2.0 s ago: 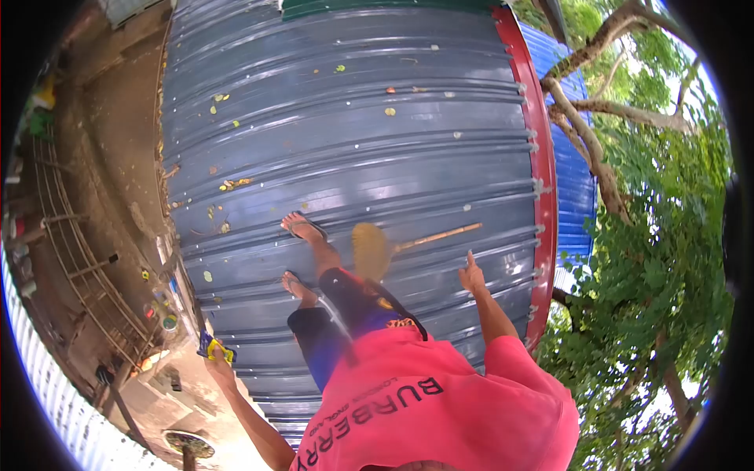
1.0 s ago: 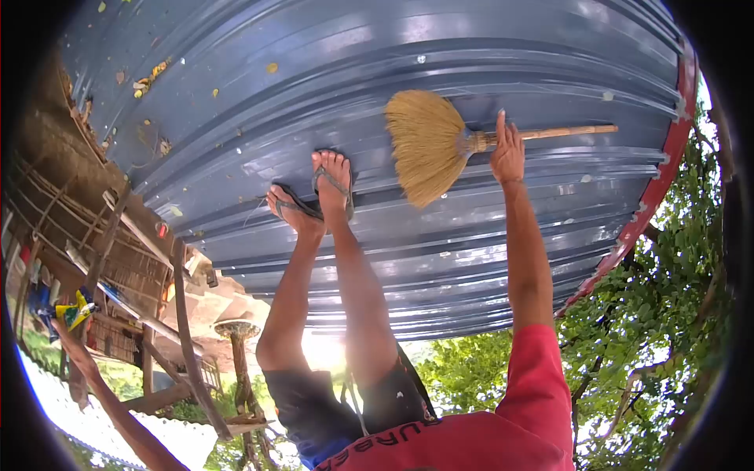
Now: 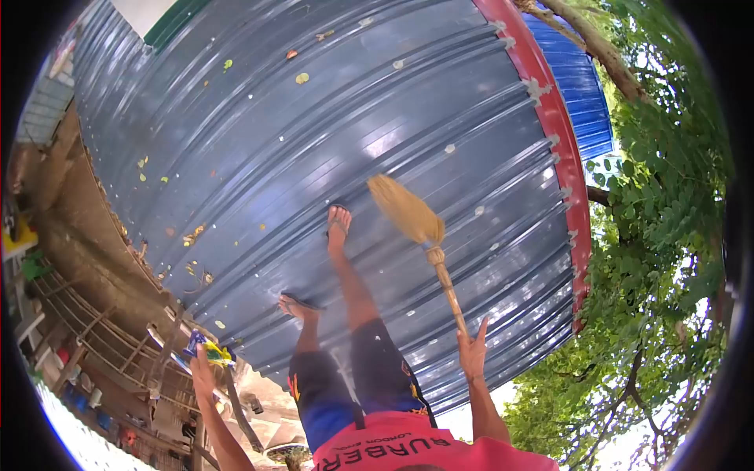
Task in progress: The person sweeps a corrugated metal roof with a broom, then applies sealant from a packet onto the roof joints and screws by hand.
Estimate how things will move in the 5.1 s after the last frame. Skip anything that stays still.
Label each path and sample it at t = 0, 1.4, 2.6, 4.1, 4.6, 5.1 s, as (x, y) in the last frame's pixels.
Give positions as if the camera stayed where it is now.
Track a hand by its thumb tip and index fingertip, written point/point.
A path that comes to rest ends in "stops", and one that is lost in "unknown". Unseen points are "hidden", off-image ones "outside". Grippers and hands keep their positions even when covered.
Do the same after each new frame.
straw broom with wooden handle: (438, 261) (317, 20) (188, 192) (188, 95) outside outside
yellow and blue sealant packet: (210, 350) (212, 294) (249, 342) (153, 172) hidden hidden
left hand: (199, 345)/(211, 355) (198, 286)/(212, 294) (237, 340)/(251, 341) (142, 168)/(154, 174) unknown
right hand: (460, 335)/(490, 320) (356, 80)/(387, 47) (212, 208)/(220, 181) (222, 114)/(239, 88) outside outside

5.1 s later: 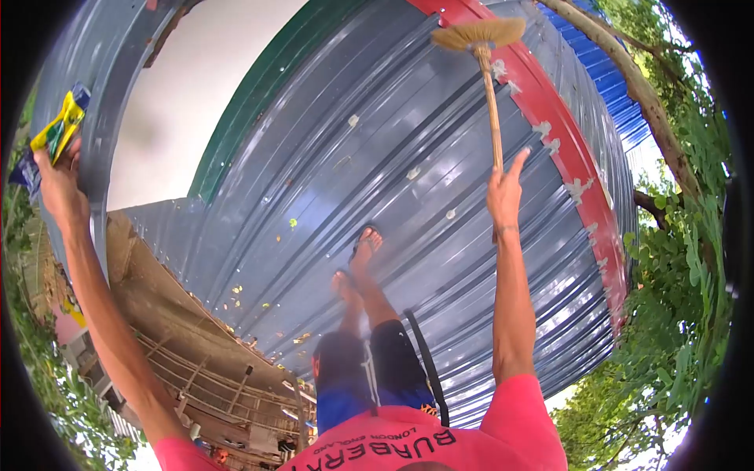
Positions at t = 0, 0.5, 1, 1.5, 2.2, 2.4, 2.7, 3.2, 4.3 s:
straw broom with wooden handle: (487, 77) (329, 156) (402, 1) (278, 111) (274, 93) (336, 7) (355, 12) (264, 164) (363, 174)
yellow and blue sealant packet: (54, 135) (59, 170) (56, 180) (56, 175) (61, 171) (60, 174) (59, 165) (61, 165) (65, 244)
left hand: (41, 153)/(56, 134) (46, 182)/(64, 167) (41, 195)/(57, 181) (41, 185)/(56, 171) (44, 180)/(61, 161) (46, 184)/(63, 166) (44, 174)/(63, 156) (44, 172)/(64, 158) (60, 256)/(68, 241)
right hand: (497, 169)/(529, 152) (380, 219)/(403, 184) (391, 41)/(418, 36) (337, 170)/(359, 135) (311, 106)/(335, 88) (374, 39)/(400, 18) (343, 28)/(364, 6) (336, 210)/(353, 170) (402, 265)/(425, 230)

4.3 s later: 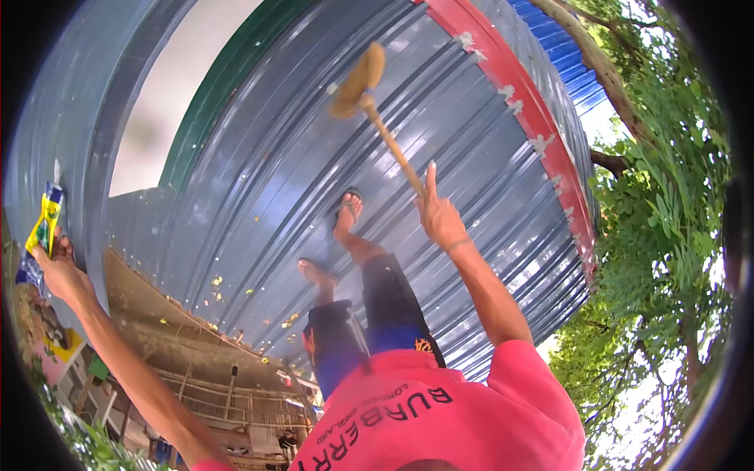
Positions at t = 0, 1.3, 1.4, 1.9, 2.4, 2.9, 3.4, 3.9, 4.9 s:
straw broom with wooden handle: (376, 120) (231, 212) (215, 264) (287, 122) (197, 255) (228, 114) (184, 212) (186, 254) (203, 308)
yellow and blue sealant packet: (42, 233) (49, 253) (48, 255) (45, 260) (45, 262) (45, 262) (45, 288) hidden hidden
left hand: (37, 249)/(45, 230) (43, 267)/(56, 247) (44, 268)/(59, 250) (42, 266)/(58, 247) (44, 266)/(60, 249) (43, 265)/(54, 247) (43, 268)/(60, 252) (39, 271)/(61, 256) (41, 275)/(63, 263)
right hand: (418, 201)/(436, 166) (255, 235)/(271, 207) (238, 269)/(254, 240) (311, 186)/(327, 150) (252, 276)/(260, 241) (237, 145)/(254, 118) (215, 232)/(229, 195) (202, 262)/(211, 235) (240, 316)/(245, 295)

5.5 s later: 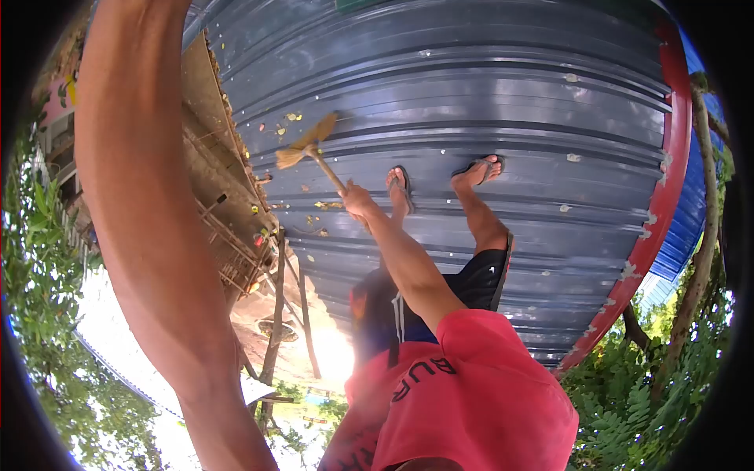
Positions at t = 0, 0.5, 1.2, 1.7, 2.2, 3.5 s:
straw broom with wooden handle: (354, 142) (406, 145) (377, 146) (450, 159) (349, 193) (310, 250)
yellow and blue sealant packet: hidden hidden hidden (133, 182) (245, 347) (262, 342)

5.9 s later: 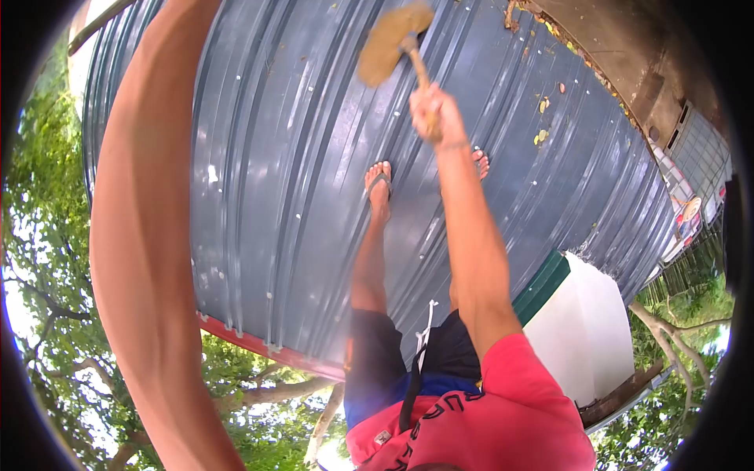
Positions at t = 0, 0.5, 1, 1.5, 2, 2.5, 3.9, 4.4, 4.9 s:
straw broom with wooden handle: hidden hidden (362, 79) (199, 175) outside (186, 68) outside hidden hidden

